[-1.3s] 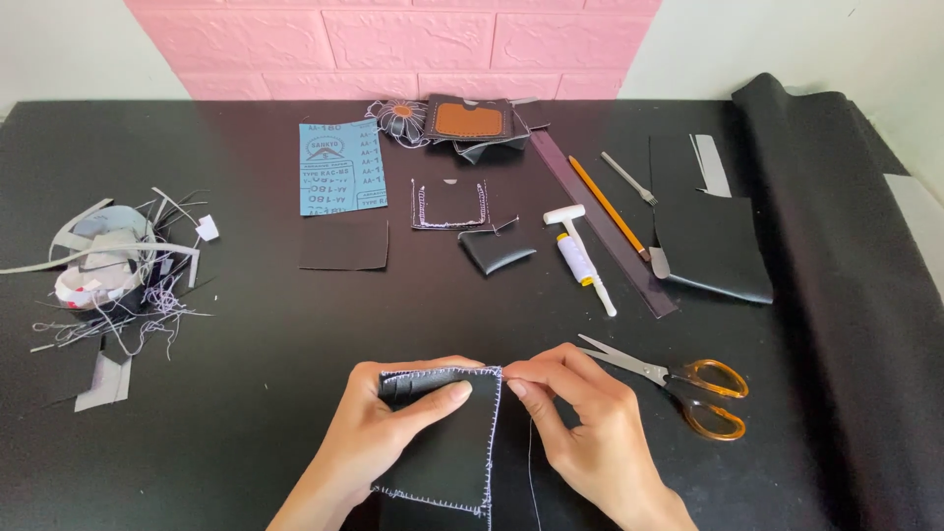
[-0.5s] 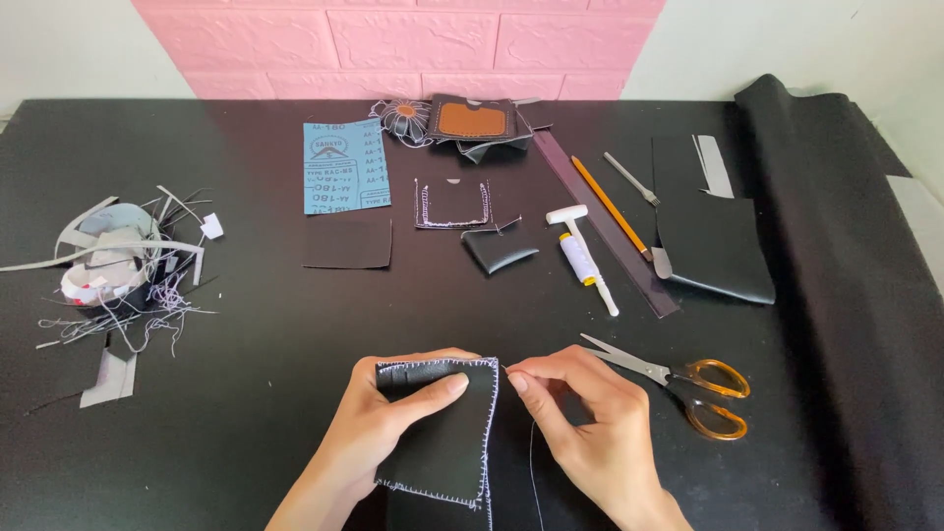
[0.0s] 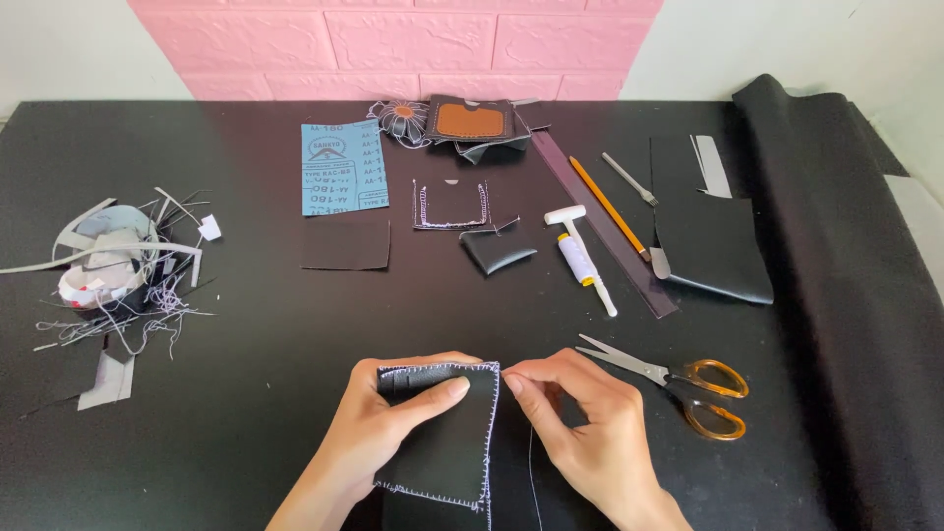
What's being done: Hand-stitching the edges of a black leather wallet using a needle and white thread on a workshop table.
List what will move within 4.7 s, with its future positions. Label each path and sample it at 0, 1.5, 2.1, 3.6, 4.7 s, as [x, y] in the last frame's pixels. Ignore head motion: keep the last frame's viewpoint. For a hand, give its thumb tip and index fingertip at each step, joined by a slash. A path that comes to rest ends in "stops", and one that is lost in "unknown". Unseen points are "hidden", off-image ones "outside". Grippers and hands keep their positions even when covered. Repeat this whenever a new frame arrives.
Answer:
black leather wallet with white stitching: [444, 447] [448, 453] [445, 458] [435, 468] [452, 471]
sewing needle with white thread: [500, 370] [504, 386] [493, 387] [492, 387] [508, 388]
left hand: [469, 382]/[483, 372] [471, 392]/[491, 386] [477, 388]/[484, 392] [475, 389]/[480, 387] [488, 394]/[494, 387]
right hand: [513, 384]/[509, 379] [505, 394]/[503, 387] [499, 396]/[494, 385] [498, 391]/[493, 386] [511, 382]/[510, 391]

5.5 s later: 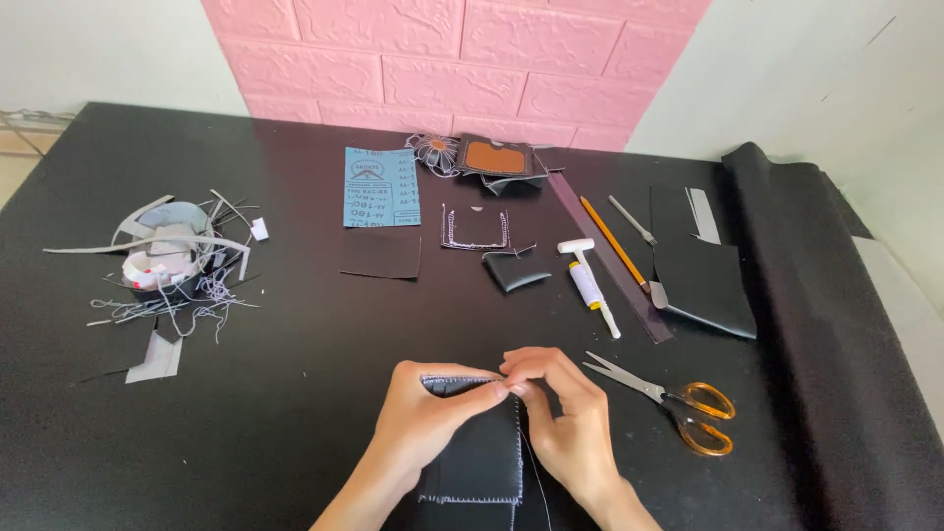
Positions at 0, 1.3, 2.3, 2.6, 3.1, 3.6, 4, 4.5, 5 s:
black leather wallet with white stitching: [475, 456] [439, 411] [452, 415] [464, 452] [459, 442] [469, 445] [468, 438] [460, 432] [460, 433]
sewing needle with white thread: [509, 382] [662, 440] [695, 332] [704, 302] [505, 385] [514, 383] [510, 381] [507, 377] [528, 370]
left hand: [504, 386]/[509, 381] [466, 353]/[466, 344] [477, 371]/[477, 349] [496, 403]/[500, 389] [497, 394]/[496, 375] [494, 399]/[504, 381] [492, 397]/[501, 372] [492, 388]/[494, 373] [488, 383]/[492, 368]
right hand: [522, 377]/[510, 385] [658, 460]/[652, 467] unknown

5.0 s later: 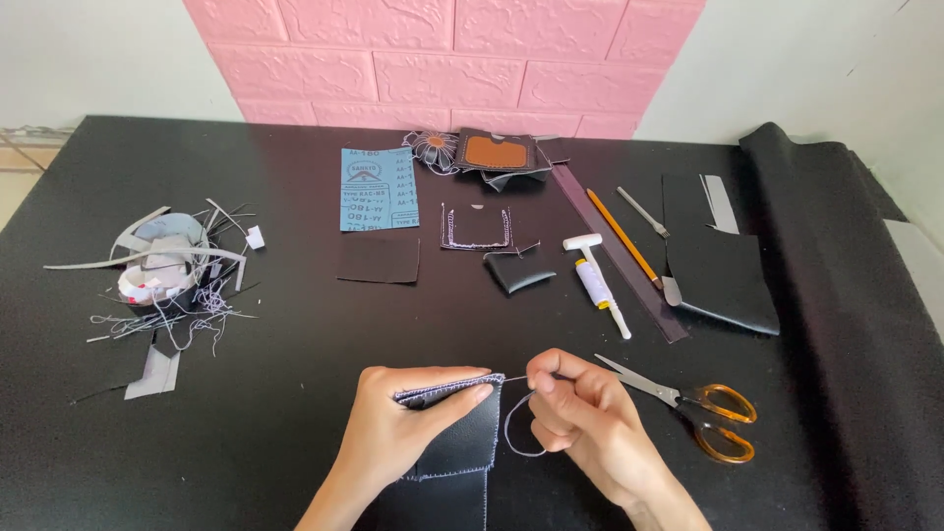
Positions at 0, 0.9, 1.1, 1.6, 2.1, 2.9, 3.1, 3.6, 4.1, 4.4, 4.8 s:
black leather wallet with white stitching: [456, 447] [443, 456] [444, 460] [458, 466] [458, 468] [460, 467] [465, 468] [471, 472] [466, 468] [467, 471] [472, 477]
sewing needle with white thread: [528, 378] [563, 345] [598, 333] [517, 392] [516, 397] [516, 397] [515, 397] [520, 406] [515, 398] [515, 401] [520, 409]
left hand: [485, 394]/[489, 377] [478, 393]/[484, 374] [483, 399]/[489, 382] [493, 415]/[502, 401] [497, 413]/[504, 397] [497, 406]/[503, 399] [500, 403]/[505, 397] [508, 411]/[513, 407] [502, 402]/[510, 398] [506, 410]/[512, 406] [512, 418]/[517, 413]
right hand: [538, 380]/[530, 393] [575, 359]/[544, 321] [595, 344]/[587, 331] [541, 381]/[524, 385] [541, 380]/[521, 393] [525, 385]/[518, 396] [521, 390]/[517, 398] [524, 392]/[521, 407] [511, 393]/[506, 397] [531, 381]/[514, 402] [539, 389]/[520, 406]

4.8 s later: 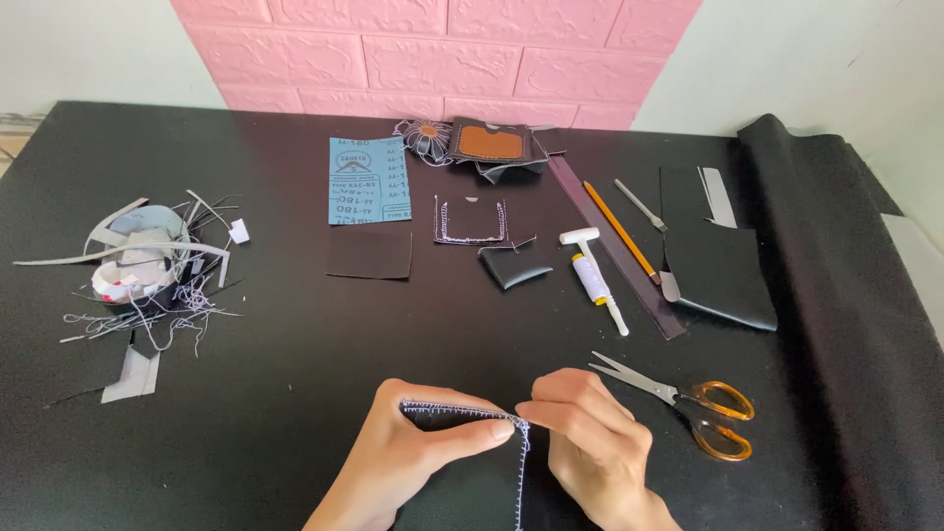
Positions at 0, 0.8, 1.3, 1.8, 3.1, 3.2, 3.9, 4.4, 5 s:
black leather wallet with white stitching: [472, 488] [465, 486] [469, 489] [460, 479] [445, 448] [444, 444] [443, 441] [437, 443] [471, 476]
sewing needle with white thread: [521, 416] [518, 412] [518, 423] [515, 407] [492, 400] [491, 412] [491, 414] [514, 366] [505, 404]
left hand: [513, 426]/[518, 420] [510, 422]/[514, 417] [513, 428]/[518, 424] [505, 415]/[508, 410] [471, 375]/[477, 368] [464, 370]/[471, 363] [465, 370]/[468, 360] [461, 372]/[462, 355] [505, 414]/[506, 409]
right hand: [541, 395]/[521, 413] [528, 386]/[518, 412] [535, 392]/[517, 423] [518, 402]/[517, 410] [494, 410]/[490, 408] [490, 421]/[486, 432] [488, 424]/[487, 428] [522, 380]/[518, 374] [519, 389]/[507, 408]

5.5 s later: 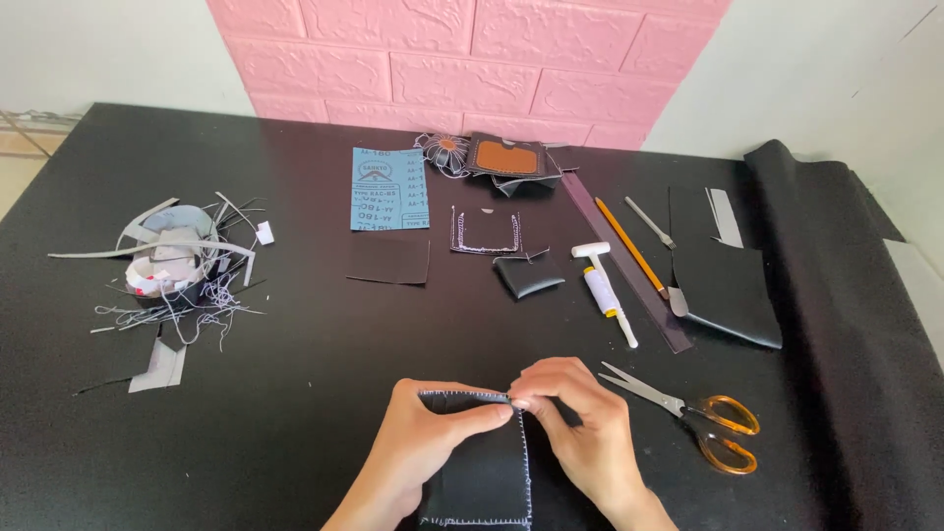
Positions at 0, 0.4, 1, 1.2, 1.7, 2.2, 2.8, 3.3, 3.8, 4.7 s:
black leather wallet with white stitching: [479, 471] [477, 464] [452, 453] [459, 460] [464, 473] [473, 475] [475, 489] [484, 492] [479, 465] [465, 434]
sewing needle with white thread: [513, 400] [529, 391] [565, 366] [536, 402] [551, 357] [516, 399] [692, 295] [753, 270] [760, 257] [681, 440]
left hand: [511, 408]/[513, 403] [509, 403]/[510, 396] [489, 382]/[493, 385] [495, 391]/[494, 393] [505, 409]/[506, 410] [514, 414]/[516, 420] [520, 435]/[524, 433] [528, 450]/[534, 439] [514, 416]/[520, 405] [489, 387]/[492, 362]
right hand: [522, 393]/[515, 398] [528, 389]/[525, 372] [578, 371]/[571, 382] [543, 410]/[538, 411] [550, 350]/[544, 342] [522, 393]/[521, 400] [686, 299]/[686, 301] [709, 300]/[754, 281] [748, 286]/[751, 278] [718, 491]/[679, 456]

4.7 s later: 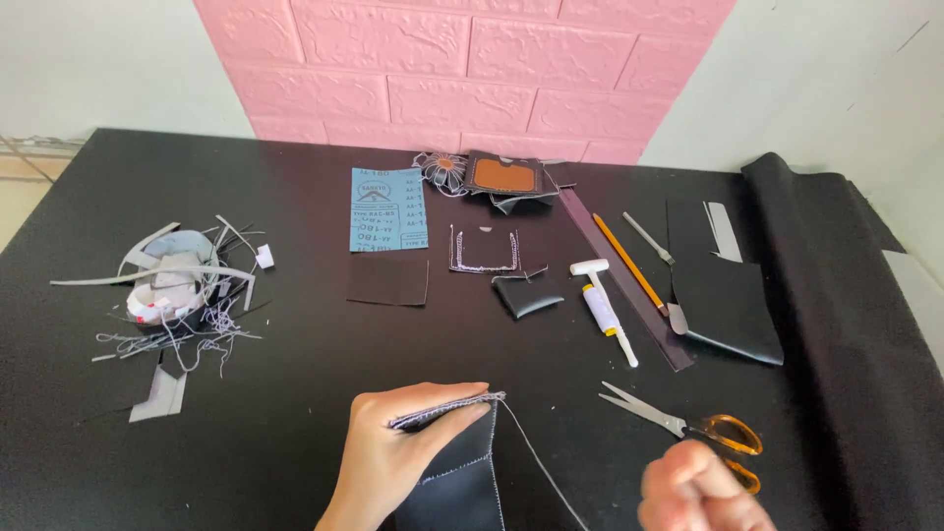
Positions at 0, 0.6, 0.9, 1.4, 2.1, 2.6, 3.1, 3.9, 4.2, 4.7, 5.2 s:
black leather wallet with white stitching: [459, 463] [467, 486] [463, 471] [449, 460] [451, 471] [453, 469] [448, 465] [454, 473] stops
sewing needle with white thread: [677, 465] [795, 437] [609, 394] [656, 361] [751, 385] [743, 356] [585, 411] [510, 420] [500, 422] [495, 418] [496, 414]
left hand: [482, 414]/[485, 389] [478, 437]/[497, 419] [484, 414]/[487, 393] [469, 410]/[469, 386] [482, 421]/[486, 408] [480, 421]/[482, 397] [476, 410]/[478, 393] [484, 420]/[487, 409] [482, 417]/[484, 407] [483, 413]/[478, 408] [484, 412]/[477, 411]
right hand: [714, 517]/[675, 482] [794, 454]/[811, 451] [605, 439]/[585, 429] [655, 395]/[640, 405] [749, 402]/[743, 393] [732, 384]/[727, 376] [592, 440]/[584, 436] [519, 434]/[509, 429] [512, 438]/[501, 428] stops

